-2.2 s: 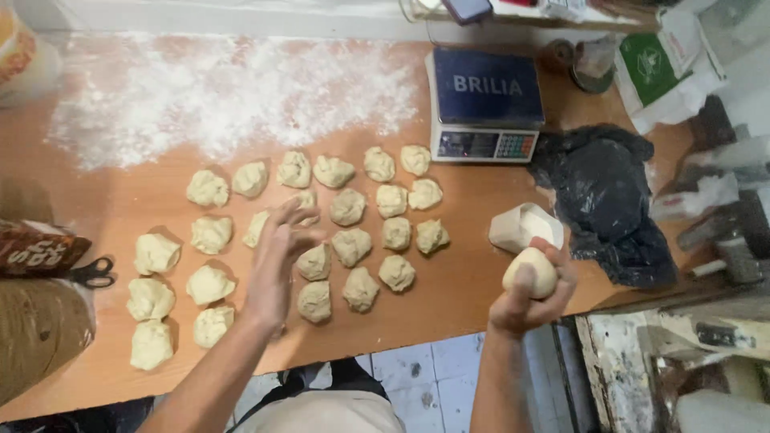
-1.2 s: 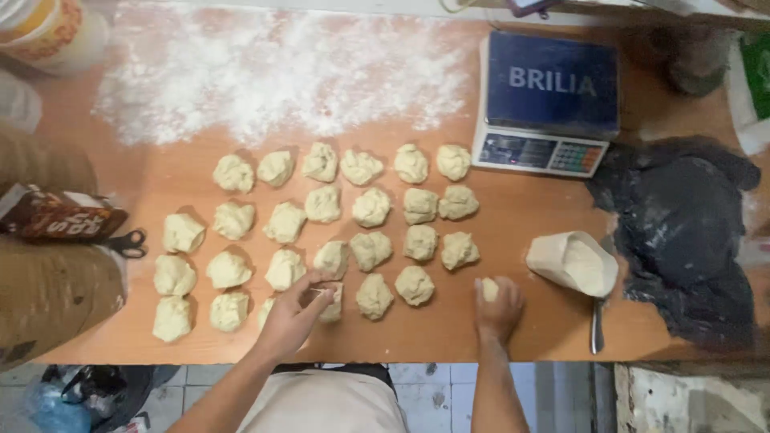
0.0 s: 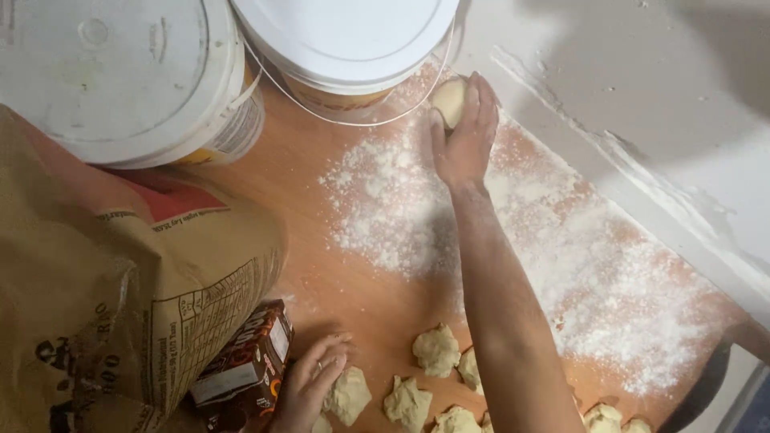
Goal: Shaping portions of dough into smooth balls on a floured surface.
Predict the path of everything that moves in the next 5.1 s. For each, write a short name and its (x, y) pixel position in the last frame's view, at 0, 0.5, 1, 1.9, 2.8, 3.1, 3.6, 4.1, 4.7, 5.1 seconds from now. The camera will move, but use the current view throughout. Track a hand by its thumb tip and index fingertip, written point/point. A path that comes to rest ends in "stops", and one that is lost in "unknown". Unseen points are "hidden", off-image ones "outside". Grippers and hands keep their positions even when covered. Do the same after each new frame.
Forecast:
dough ball: (452, 102) (432, 123) stops
dough ball: (436, 350) (417, 350) outside outside outside outside outside outside outside outside
left hand: (338, 352)/(346, 334) (355, 377)/(361, 355) (405, 397)/(421, 395) outside outside outside outside outside outside outside
right hand: (438, 112)/(475, 77) (390, 366)/(412, 329) outside outside outside outside outside outside outside outside

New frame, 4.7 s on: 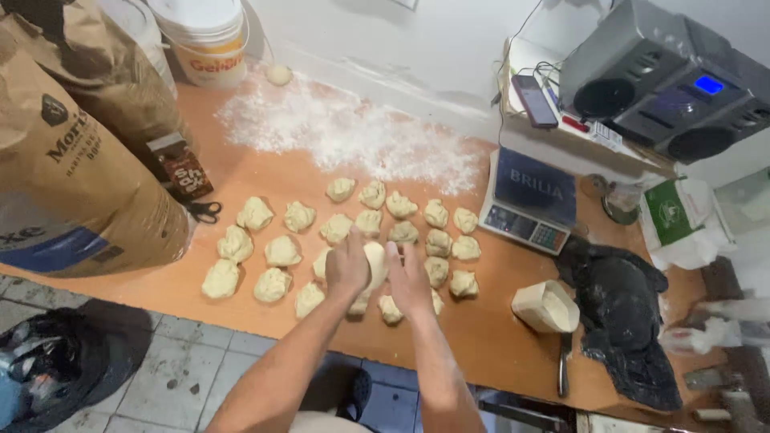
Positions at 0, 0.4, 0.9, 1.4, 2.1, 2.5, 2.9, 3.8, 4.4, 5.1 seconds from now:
dough ball: (374, 263) (385, 268) (404, 260) (461, 262) (440, 279) (456, 270) (458, 260) (445, 273) (413, 273) (422, 290)
left hand: (358, 239)/(375, 254) (372, 237)/(378, 249) (397, 241)/(419, 245) (425, 217)/(468, 220) (409, 199)/(459, 192) (409, 208)/(454, 194) (414, 211)/(458, 202) (403, 221)/(443, 218) (378, 226)/(419, 227) (395, 237)/(431, 226)
right hand: (391, 253)/(384, 261) (406, 249)/(399, 249) (417, 266)/(433, 242) (445, 262)/(468, 227) (422, 288)/(448, 249) (431, 281)/(455, 242) (436, 271)/(461, 230) (424, 284)/(445, 241) (382, 292)/(409, 248) (394, 315)/(423, 259)

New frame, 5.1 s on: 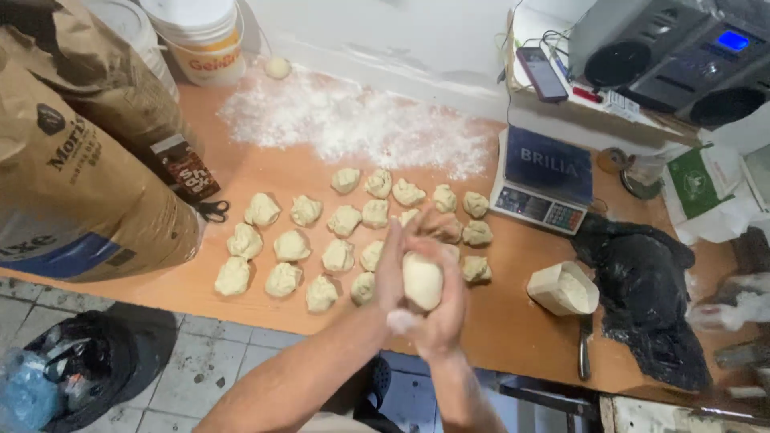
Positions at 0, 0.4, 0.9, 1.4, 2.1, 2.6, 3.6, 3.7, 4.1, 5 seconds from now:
dough ball: (422, 280) (472, 289) (519, 275) (516, 279) (426, 297) (482, 287) (521, 318) (513, 295) (371, 197) (308, 59)
left hand: (393, 227)/(432, 214) (425, 215)/(459, 203) (468, 230)/(502, 223) (449, 233)/(482, 222) (394, 227)/(439, 215) (373, 226)/(409, 211) (379, 312)/(376, 307) (402, 298)/(397, 288) (351, 206)/(367, 208) (288, 203)/(295, 201)
right hand: (393, 306)/(422, 248) (450, 335)/(460, 262) (493, 307)/(500, 241) (481, 298)/(487, 256) (405, 320)/(426, 273) (519, 279)/(498, 268) (501, 313)/(518, 310) (494, 291)/(505, 291) (368, 199)/(371, 186) (322, 87)/(323, 64)

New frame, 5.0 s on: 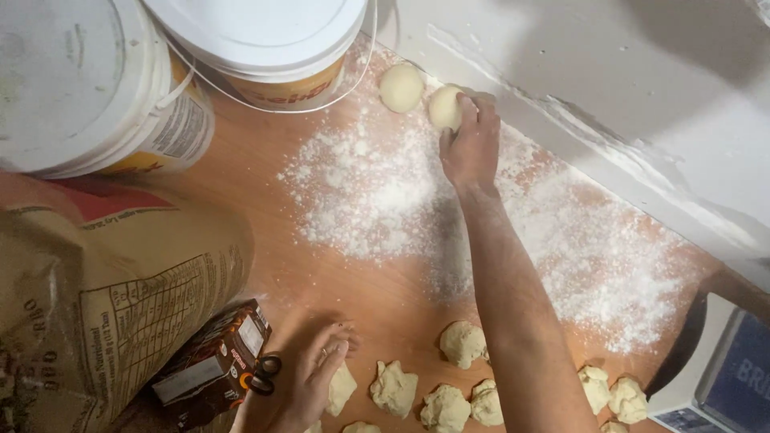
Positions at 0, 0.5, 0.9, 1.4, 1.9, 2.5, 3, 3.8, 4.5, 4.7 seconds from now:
dough ball: (448, 108) (448, 146) stops
dough ball: (463, 344) (463, 344) (450, 387) outside outside outside outside outside outside outside
left hand: (343, 345)/(352, 326) (319, 357)/(328, 342) (370, 409)/(376, 387) outside outside outside outside outside outside outside
right hand: (444, 132)/(462, 94) (442, 280)/(452, 270) (429, 383)/(459, 360) outside outside outside outside outside outside outside

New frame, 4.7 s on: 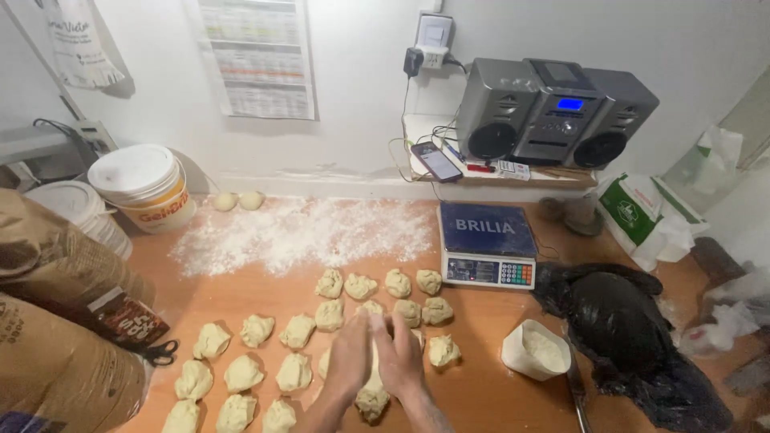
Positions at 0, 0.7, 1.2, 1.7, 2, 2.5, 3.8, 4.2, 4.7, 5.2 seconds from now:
dough ball: (374, 337) (376, 315) (403, 321) (424, 322) (422, 325) (424, 329) (377, 353) (409, 346) (422, 362) (419, 361)
left hand: (352, 311)/(366, 326) (359, 290)/(391, 295) (359, 279)/(398, 273) (388, 269)/(433, 255) (381, 271)/(427, 260) (372, 300)/(417, 288) (342, 291)/(395, 279) (354, 282)/(403, 261) (377, 296)/(425, 277) (377, 310)/(431, 295)
right hand: (377, 319)/(384, 320) (394, 307)/(380, 302) (384, 327)/(408, 289) (417, 346)/(435, 305) (418, 342)/(432, 302) (394, 338)/(414, 301) (360, 366)/(382, 316) (377, 375)/(401, 322) (401, 392)/(425, 338) (391, 382)/(415, 326)

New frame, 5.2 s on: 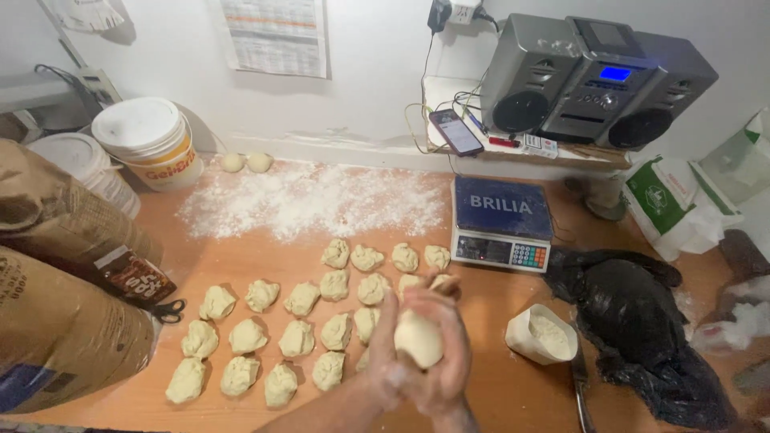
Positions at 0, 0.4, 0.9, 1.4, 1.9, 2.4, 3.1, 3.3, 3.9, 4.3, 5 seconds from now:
dough ball: (419, 338) (375, 343) (349, 349) (386, 334) (427, 358) (564, 372) (510, 367) (478, 368) (321, 284) (312, 177) (298, 172)
left hand: (377, 286)/(433, 271) (334, 279)/(393, 258) (316, 293)/(375, 273) (327, 290)/(388, 269) (371, 276)/(427, 251) (427, 317)/(434, 283) (401, 348)/(408, 336) (394, 341)/(396, 323) (299, 273)/(330, 281) (248, 307)/(263, 310) (250, 311)/(264, 312)
right hand: (389, 358)/(415, 303) (350, 369)/(374, 319) (329, 359)/(353, 308) (349, 361)/(373, 308) (393, 387)/(417, 325) (527, 358)/(550, 342) (490, 353)/(503, 349) (468, 363)/(479, 356) (313, 266)/(313, 268) (302, 180)/(317, 167) (300, 184)/(301, 162)

